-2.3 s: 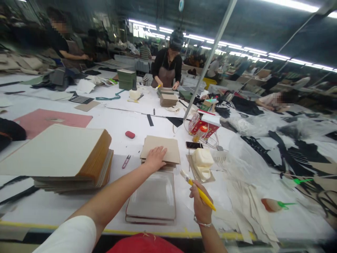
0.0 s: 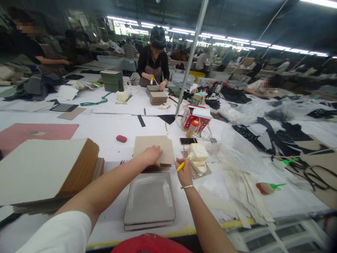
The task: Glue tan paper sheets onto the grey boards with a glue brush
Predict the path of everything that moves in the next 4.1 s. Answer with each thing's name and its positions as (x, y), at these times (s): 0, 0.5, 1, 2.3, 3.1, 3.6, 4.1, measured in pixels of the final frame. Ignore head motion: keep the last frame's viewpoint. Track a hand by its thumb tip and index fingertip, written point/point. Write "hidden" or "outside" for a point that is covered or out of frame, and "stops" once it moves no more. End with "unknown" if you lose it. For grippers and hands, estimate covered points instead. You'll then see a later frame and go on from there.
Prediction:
yellow-handled glue brush: (182, 165) (180, 163) (178, 167) (173, 191) (171, 189) (171, 189) (146, 177)
tan paper sheet: (154, 148) (154, 147) (130, 147) (149, 192) (150, 191) (149, 192) (150, 195)
left hand: (159, 166)/(160, 155) (158, 154)/(159, 150) (127, 163)/(124, 159) (130, 197)/(127, 204) (131, 197)/(126, 203) (129, 198)/(126, 196) (140, 205)/(142, 197)
right hand: (177, 163)/(180, 161) (174, 161)/(179, 159) (172, 163)/(173, 162) (168, 189)/(170, 189) (167, 190)/(169, 189) (166, 191)/(170, 188) (141, 175)/(141, 178)

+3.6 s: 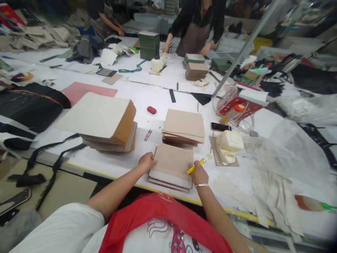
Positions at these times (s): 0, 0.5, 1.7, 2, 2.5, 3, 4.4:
yellow-handled glue brush: (196, 166) (175, 149) (217, 192) (221, 191) (220, 178) (200, 159) (215, 164)
white fabric strip: hidden hidden (229, 182) (230, 184) (196, 179) (178, 153) (178, 150)
left hand: (156, 161)/(154, 159) (166, 169)/(167, 164) (167, 171)/(168, 165) (167, 171)/(167, 164) (194, 191)/(193, 185) unknown
right hand: (190, 166)/(194, 166) (171, 146)/(170, 148) (217, 191)/(215, 188) (219, 188)/(220, 187) (209, 175)/(215, 172) (194, 156)/(199, 154) (206, 161)/(212, 158)

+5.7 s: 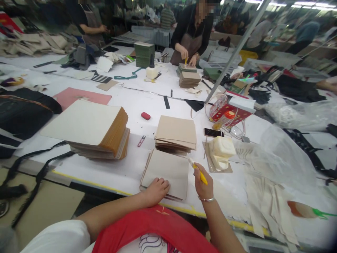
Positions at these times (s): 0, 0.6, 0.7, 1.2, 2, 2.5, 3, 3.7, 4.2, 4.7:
yellow-handled glue brush: (199, 172) (165, 152) (168, 151) (196, 169) (161, 168) (211, 191) (211, 168) (203, 172) (196, 185) (190, 177)
tan paper sheet: (176, 130) (176, 130) (176, 130) (176, 130) (176, 130) (176, 130) (178, 131) (179, 123) (167, 173) (165, 170)
left hand: (165, 192)/(168, 188) (164, 192)/(167, 188) (164, 191)/(167, 188) (164, 193)/(169, 188) (163, 191)/(166, 189) (161, 192)/(168, 189) (190, 148)/(192, 136) (173, 140)/(172, 136) (154, 177)/(154, 173) (147, 172)/(142, 179)
right hand: (192, 169)/(192, 164) (161, 151)/(160, 157) (163, 149)/(162, 154) (191, 166)/(189, 165) (162, 164)/(161, 162) (207, 184)/(206, 180) (208, 161)/(207, 159) (198, 165)/(200, 164) (188, 181)/(192, 181) (184, 174)/(186, 175)

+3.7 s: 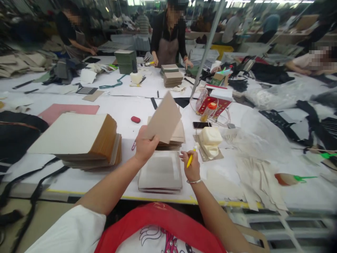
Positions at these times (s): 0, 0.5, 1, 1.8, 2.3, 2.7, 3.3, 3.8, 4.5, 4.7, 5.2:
yellow-handled glue brush: (191, 160) (188, 174) (183, 168) (182, 166) (182, 165) (181, 164) (184, 164) (154, 153) (206, 182) (200, 189) (200, 185)
tan paper sheet: (164, 119) (160, 167) (159, 166) (159, 165) (160, 164) (159, 164) (159, 166) (162, 168) stops
white fabric strip: hidden hidden hidden hidden hidden hidden hidden hidden (221, 175) (213, 180) (207, 177)
left hand: (158, 135)/(157, 132) (147, 172)/(148, 169) (142, 171)/(139, 178) (143, 170)/(140, 177) (144, 170)/(139, 177) (143, 170)/(139, 176) (144, 170)/(141, 167) (160, 175)/(162, 167) (162, 176)/(164, 168) unknown
right hand: (185, 154)/(187, 153) (181, 171)/(185, 171) (177, 166)/(180, 167) (177, 165)/(180, 165) (177, 165)/(180, 164) (177, 164)/(180, 164) (178, 163)/(183, 161) (150, 150)/(150, 153) (201, 178)/(202, 175) (201, 188)/(201, 186) (200, 185)/(198, 182)

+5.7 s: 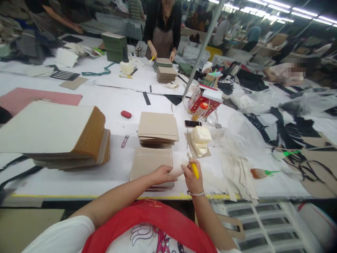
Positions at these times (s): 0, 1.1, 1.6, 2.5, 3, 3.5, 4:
yellow-handled glue brush: (194, 167) (167, 155) (161, 155) (167, 166) (202, 175) (167, 160) (159, 161)
white fabric strip: (176, 171) (152, 152) (154, 152) (155, 161) (155, 153) stops
left hand: (173, 177)/(172, 170) (139, 150)/(137, 154) (147, 155)/(150, 150) (145, 165)/(145, 162) (160, 168)/(159, 156) (149, 166)/(146, 153) (150, 166)/(149, 155)
right hand: (184, 166)/(189, 162) (165, 153)/(166, 151) (160, 156)/(159, 152) (168, 166)/(165, 163) (200, 178)/(198, 170) (167, 162)/(165, 156) (159, 164)/(157, 161)

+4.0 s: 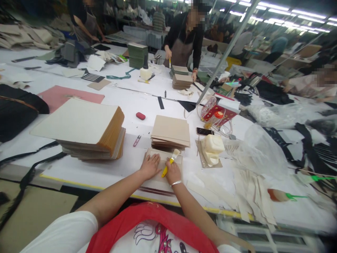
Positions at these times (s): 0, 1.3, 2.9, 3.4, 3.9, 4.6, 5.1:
yellow-handled glue brush: (169, 164) (224, 157) (211, 155) stops
tan paper sheet: (160, 173) (160, 173) hidden hidden (150, 172) (152, 178) (138, 185)
stack of glued boards: (161, 175) (164, 174) (165, 168) (160, 169) (151, 176) (154, 179) (141, 184)
white fabric strip: (164, 155) (164, 155) hidden hidden (154, 158) (155, 159) (136, 158)
left hand: (160, 168)/(161, 158) (151, 169)/(146, 160) (146, 179)/(136, 155) (143, 171)/(139, 157) (138, 168)/(133, 162) (137, 166)/(131, 161) (109, 175)/(114, 170)
right hand: (169, 168)/(167, 164) (220, 159)/(223, 162) (174, 181)/(175, 170) (170, 177)/(169, 169) (164, 173)/(167, 168) (166, 172)/(165, 170) (157, 170)/(156, 161)

